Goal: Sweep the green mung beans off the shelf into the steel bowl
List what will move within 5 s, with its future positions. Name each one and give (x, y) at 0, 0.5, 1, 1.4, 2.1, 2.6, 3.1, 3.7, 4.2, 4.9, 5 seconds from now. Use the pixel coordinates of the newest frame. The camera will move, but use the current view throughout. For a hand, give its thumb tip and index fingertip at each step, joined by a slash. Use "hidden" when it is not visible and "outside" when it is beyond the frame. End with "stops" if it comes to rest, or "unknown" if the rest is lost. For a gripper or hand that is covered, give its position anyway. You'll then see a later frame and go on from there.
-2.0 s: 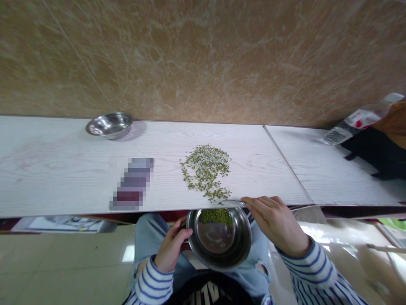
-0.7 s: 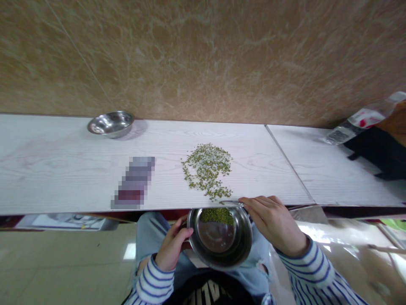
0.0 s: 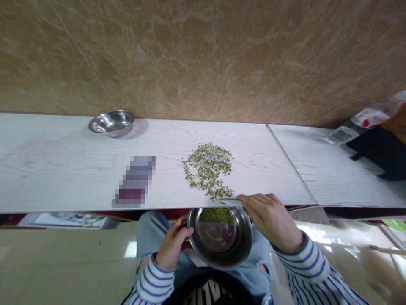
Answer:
right hand: (244, 203)/(235, 198) (243, 202)/(234, 198) (242, 203)/(233, 199) (244, 201)/(235, 198) (243, 200)/(234, 198) (242, 201)/(233, 198) (244, 200)/(235, 197) (244, 199)/(234, 196) (240, 199)/(230, 195) (236, 200)/(226, 196) (236, 200)/(225, 196)

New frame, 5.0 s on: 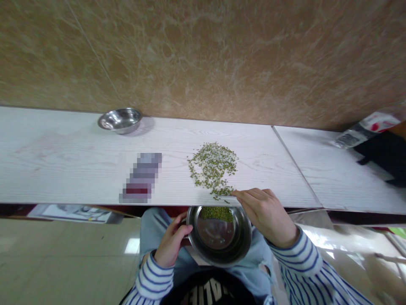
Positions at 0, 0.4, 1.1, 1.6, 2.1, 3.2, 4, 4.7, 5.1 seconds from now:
small metal knife: (228, 197) (228, 198) (222, 198) (224, 199) (222, 205) (228, 190) (228, 190) (228, 191) (224, 190)
right hand: (241, 199)/(230, 195) (241, 199)/(230, 195) (236, 201)/(227, 198) (240, 203)/(230, 198) (237, 208)/(227, 204) (240, 193)/(234, 188) (239, 194)/(233, 190) (240, 196)/(234, 192) (237, 196)/(230, 191)

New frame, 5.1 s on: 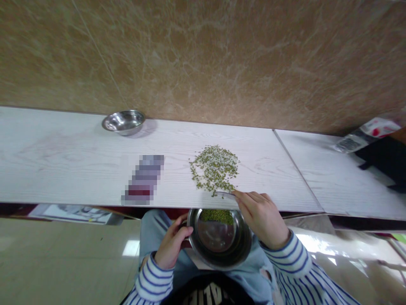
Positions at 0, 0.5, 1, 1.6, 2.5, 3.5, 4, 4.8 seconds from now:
small metal knife: (226, 193) (223, 198) (224, 196) (223, 197) (223, 193) (221, 194) (220, 195) (215, 193)
right hand: (238, 199)/(232, 194) (238, 203)/(232, 199) (237, 201)/(231, 196) (236, 201)/(229, 197) (234, 196)/(228, 192) (233, 197)/(225, 192) (232, 199)/(225, 194) (227, 197)/(219, 191)

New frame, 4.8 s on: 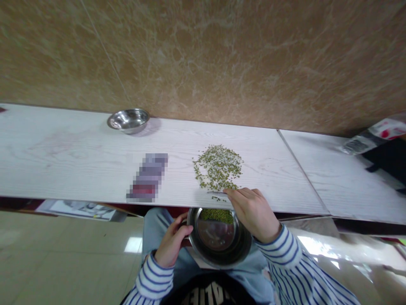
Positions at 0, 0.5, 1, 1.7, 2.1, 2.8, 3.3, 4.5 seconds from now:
small metal knife: (219, 193) (219, 192) (218, 195) (214, 204) (223, 201) (235, 181) (237, 186) (239, 189)
large steel bowl: (219, 235) (219, 234) (218, 234) (220, 235) (223, 236) (221, 235) (224, 236) (228, 237)
left hand: (193, 225)/(193, 215) (192, 225)/(192, 215) (192, 225)/(192, 215) (194, 226)/(194, 215) (197, 226)/(198, 214) (194, 224)/(194, 215) (198, 225)/(199, 214) (203, 224)/(203, 214)
right hand: (231, 197)/(222, 191) (232, 195)/(225, 190) (231, 198)/(223, 194) (229, 206)/(219, 204) (237, 205)/(228, 201) (245, 187)/(239, 181) (249, 192)/(242, 187) (248, 196)/(243, 190)

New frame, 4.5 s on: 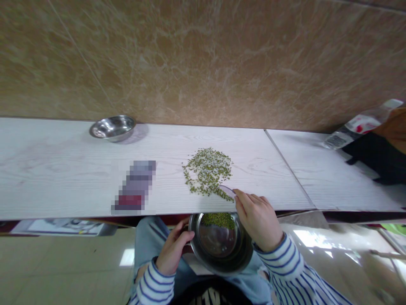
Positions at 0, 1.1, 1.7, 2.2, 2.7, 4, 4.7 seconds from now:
small metal knife: (228, 191) (226, 198) (227, 201) (227, 202) (226, 202) (220, 209) (232, 197)
right hand: (237, 197)/(233, 191) (241, 207)/(234, 201) (241, 209)/(234, 203) (241, 209)/(233, 203) (238, 208)/(231, 202) (233, 213)/(224, 207) (245, 203)/(238, 198)

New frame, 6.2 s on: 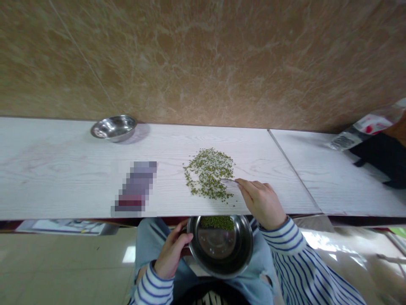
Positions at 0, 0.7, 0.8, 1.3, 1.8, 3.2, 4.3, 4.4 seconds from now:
small metal knife: (230, 181) (223, 196) (227, 190) (217, 189) (214, 163) (213, 181) (213, 195) (212, 197)
right hand: (241, 186)/(235, 182) (237, 200)/(230, 195) (237, 197)/(231, 192) (229, 192)/(223, 188) (224, 165)/(219, 162) (224, 184)/(218, 181) (224, 198)/(217, 195) (225, 200)/(217, 196)

